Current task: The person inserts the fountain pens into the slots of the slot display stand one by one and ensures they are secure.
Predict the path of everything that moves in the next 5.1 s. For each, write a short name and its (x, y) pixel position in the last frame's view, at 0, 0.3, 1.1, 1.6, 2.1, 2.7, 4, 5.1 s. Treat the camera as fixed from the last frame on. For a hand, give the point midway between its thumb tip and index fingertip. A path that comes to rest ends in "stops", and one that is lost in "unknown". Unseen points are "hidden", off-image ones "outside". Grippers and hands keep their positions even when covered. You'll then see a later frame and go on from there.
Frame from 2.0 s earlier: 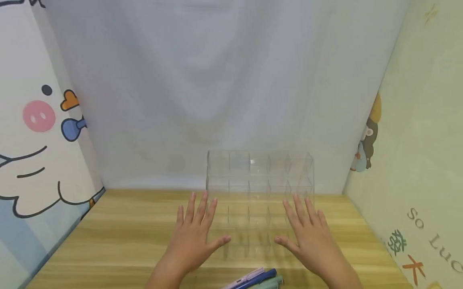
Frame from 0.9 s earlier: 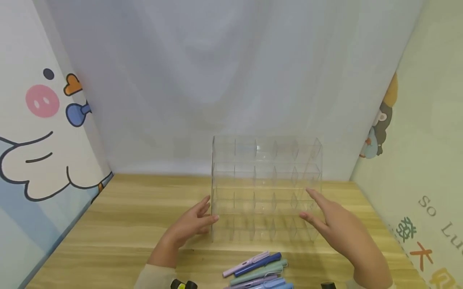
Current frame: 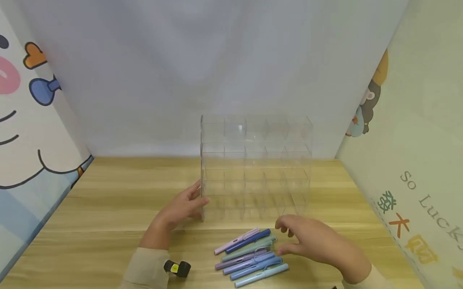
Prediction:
light blue fountain pen: (262, 275) (262, 275) (259, 273) (261, 266) (267, 247) (272, 187) (257, 108) (245, 120)
right hand: (270, 235) (277, 261) (275, 261) (269, 250) (265, 223) (269, 161) (263, 91) (252, 106)

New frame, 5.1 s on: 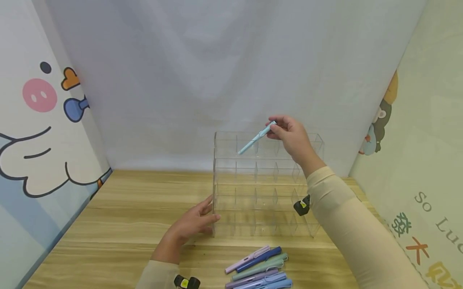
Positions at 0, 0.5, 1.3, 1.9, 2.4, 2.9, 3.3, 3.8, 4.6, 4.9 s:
right hand: (264, 124) (264, 126) (283, 112) (306, 138) (307, 183) (297, 199) (280, 221) (271, 251) (270, 255) (268, 251)

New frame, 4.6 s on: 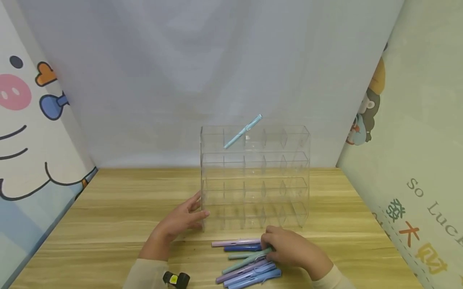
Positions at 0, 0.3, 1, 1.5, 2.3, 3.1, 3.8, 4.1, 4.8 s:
green fountain pen: (247, 260) (246, 257) (249, 248) (272, 236) (297, 211) (295, 192) (293, 115) (285, 118) (267, 132)
right hand: (261, 248) (259, 244) (257, 232) (270, 213) (296, 185) (301, 173) (302, 104) (293, 106) (277, 117)

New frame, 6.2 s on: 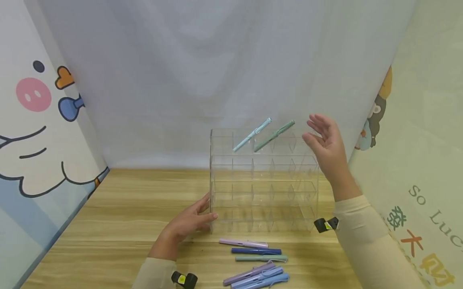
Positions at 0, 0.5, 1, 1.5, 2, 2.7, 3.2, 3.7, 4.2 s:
right hand: (302, 126) (311, 166) (303, 182) (283, 207) (267, 236) (257, 239) (260, 240) (259, 242) (257, 233)

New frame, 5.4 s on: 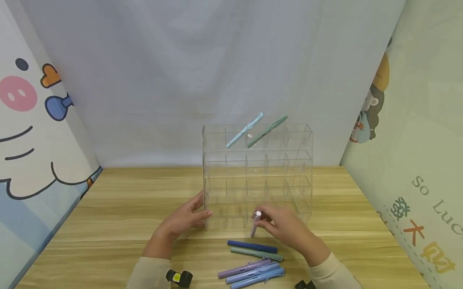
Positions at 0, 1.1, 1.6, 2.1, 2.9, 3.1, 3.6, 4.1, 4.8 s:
pale pink fountain pen: (255, 224) (288, 191) (301, 176) (318, 118) (294, 125) (290, 128) stops
right hand: (251, 216) (292, 176) (305, 160) (324, 106) (296, 111) (293, 114) (293, 115) (292, 118) (292, 119)

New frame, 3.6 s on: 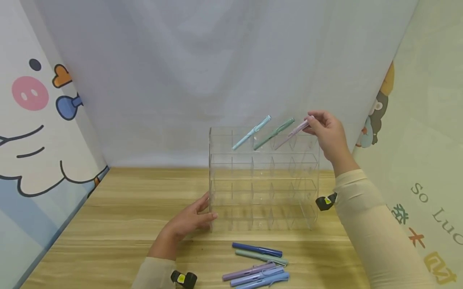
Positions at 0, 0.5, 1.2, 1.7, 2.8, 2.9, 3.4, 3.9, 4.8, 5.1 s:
right hand: (300, 118) (300, 121) (300, 122) (320, 111) (319, 174) (313, 176) (275, 211) (265, 236) (267, 250) (266, 248)

